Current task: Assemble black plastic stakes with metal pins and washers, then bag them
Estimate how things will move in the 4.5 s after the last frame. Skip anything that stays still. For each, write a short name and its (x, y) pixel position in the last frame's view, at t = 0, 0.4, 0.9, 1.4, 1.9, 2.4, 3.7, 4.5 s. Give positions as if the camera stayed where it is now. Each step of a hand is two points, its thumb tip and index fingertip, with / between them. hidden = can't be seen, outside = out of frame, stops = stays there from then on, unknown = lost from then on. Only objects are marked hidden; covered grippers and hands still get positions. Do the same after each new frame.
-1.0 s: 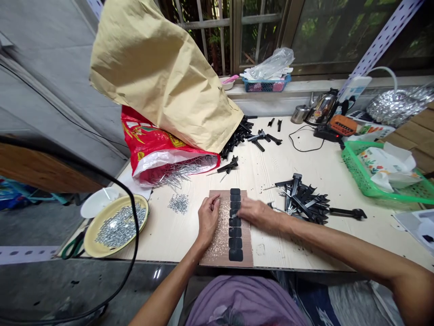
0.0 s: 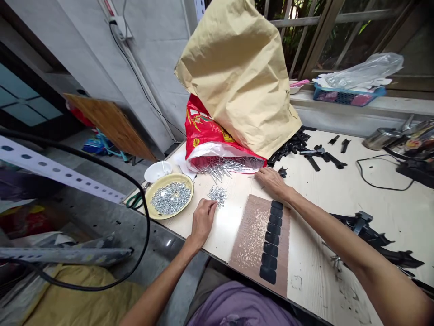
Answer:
black plastic stake with metal pin: (273, 173) (277, 189) (256, 214) (269, 217) (276, 220) (277, 221) (308, 214) (306, 218)
left hand: (216, 205)/(219, 203) (221, 209)/(222, 210) (228, 202)/(228, 206) (242, 205)/(241, 203) (247, 210)/(247, 207) (251, 211)/(250, 209) (262, 208)/(256, 196) (262, 207)/(255, 196)
right hand: (259, 176)/(258, 177) (262, 191)/(254, 186) (243, 213)/(236, 206) (254, 213)/(247, 208) (259, 215)/(257, 215) (260, 218)/(257, 215) (291, 219)/(286, 219) (290, 212)/(287, 215)

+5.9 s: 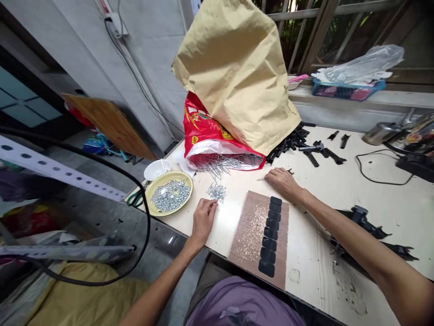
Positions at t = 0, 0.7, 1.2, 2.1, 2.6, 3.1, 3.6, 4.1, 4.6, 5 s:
black plastic stake with metal pin: (279, 175) (269, 204) (271, 212) (278, 219) (279, 220) (284, 218) (279, 220) (283, 219) stops
left hand: (217, 205)/(220, 202) (222, 198)/(223, 199) (243, 200)/(241, 200) (249, 206)/(248, 204) (252, 207)/(251, 205) (255, 205)/(253, 210) stops
right hand: (269, 178)/(267, 179) (259, 205)/(249, 198) (253, 209)/(246, 202) (259, 212)/(257, 211) (261, 212)/(260, 214) (263, 211)/(260, 212) (261, 211)/(261, 210) (265, 212)/(262, 215) stops

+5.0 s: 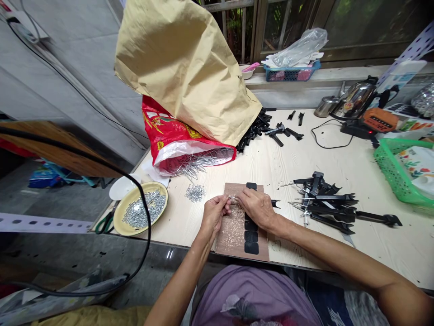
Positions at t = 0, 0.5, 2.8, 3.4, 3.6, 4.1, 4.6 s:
black plastic stake with metal pin: (258, 201) (257, 202) (278, 202) (281, 198) (281, 215) (305, 183) hidden
left hand: (230, 195)/(230, 201) (231, 196)/(230, 203) (234, 194)/(236, 190) stops
right hand: (239, 199)/(241, 201) (239, 200)/(239, 200) (261, 204)/(259, 206) (261, 201)/(259, 204) (262, 220)/(260, 223) (305, 186)/(308, 187) (211, 163)/(212, 159)

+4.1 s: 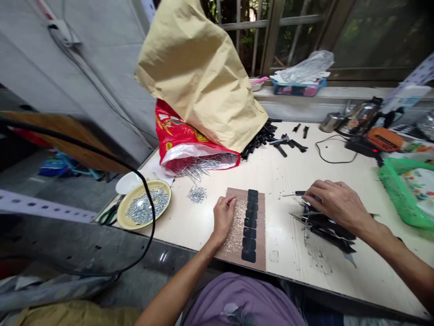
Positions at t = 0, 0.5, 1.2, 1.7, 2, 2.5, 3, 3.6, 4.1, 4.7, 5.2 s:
bunch of black plastic stakes: (287, 143) (287, 143) (287, 143) (267, 151) (261, 157) (260, 161) (248, 166) (239, 168) (235, 166) (236, 173) (227, 172)
right hand: (303, 197)/(307, 198) (214, 167)/(215, 163) (268, 140)/(271, 135) (264, 153)/(265, 145) (266, 159)/(263, 152) (255, 159)/(259, 146) (251, 147)/(248, 148) (249, 171)/(242, 159) (244, 173)/(243, 163) (237, 158)/(235, 158) (258, 156)/(261, 153)

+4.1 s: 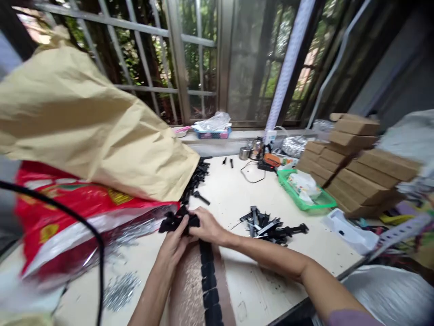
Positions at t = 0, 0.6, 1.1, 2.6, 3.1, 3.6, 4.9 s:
bunch of black plastic stakes: (179, 222) (178, 230) (164, 234) (117, 287) (119, 290) hidden (118, 287)
left hand: (192, 217)/(191, 211) (193, 229)/(192, 218) (178, 232)/(175, 229) (129, 288)/(116, 275) (130, 291)/(126, 278) unknown
right hand: (190, 229)/(186, 217) (177, 217)/(176, 214) (202, 199)/(205, 196) (145, 235)/(139, 239) (123, 254)/(121, 253) (137, 248)/(140, 250) (114, 250)/(100, 250)

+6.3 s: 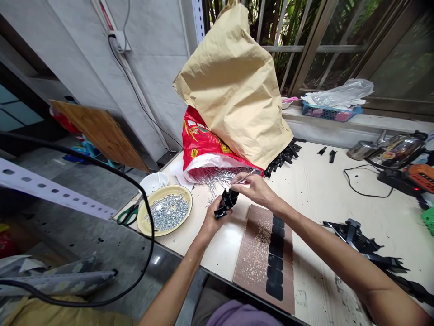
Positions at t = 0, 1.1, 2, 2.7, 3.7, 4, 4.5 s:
bunch of black plastic stakes: (227, 202) (207, 200) (214, 197) (210, 195) (232, 199) stops
left hand: (232, 211)/(231, 201) (221, 207)/(220, 201) (227, 206)/(225, 200) (225, 202)/(222, 197) (245, 207)/(241, 199) (245, 208)/(242, 201) (241, 208)/(238, 202)
right hand: (233, 186)/(233, 186) (229, 179)/(225, 172) (222, 178)/(218, 177) (230, 185)/(229, 186) (234, 187)/(234, 185) (235, 187)/(235, 186) (230, 188)/(231, 189)

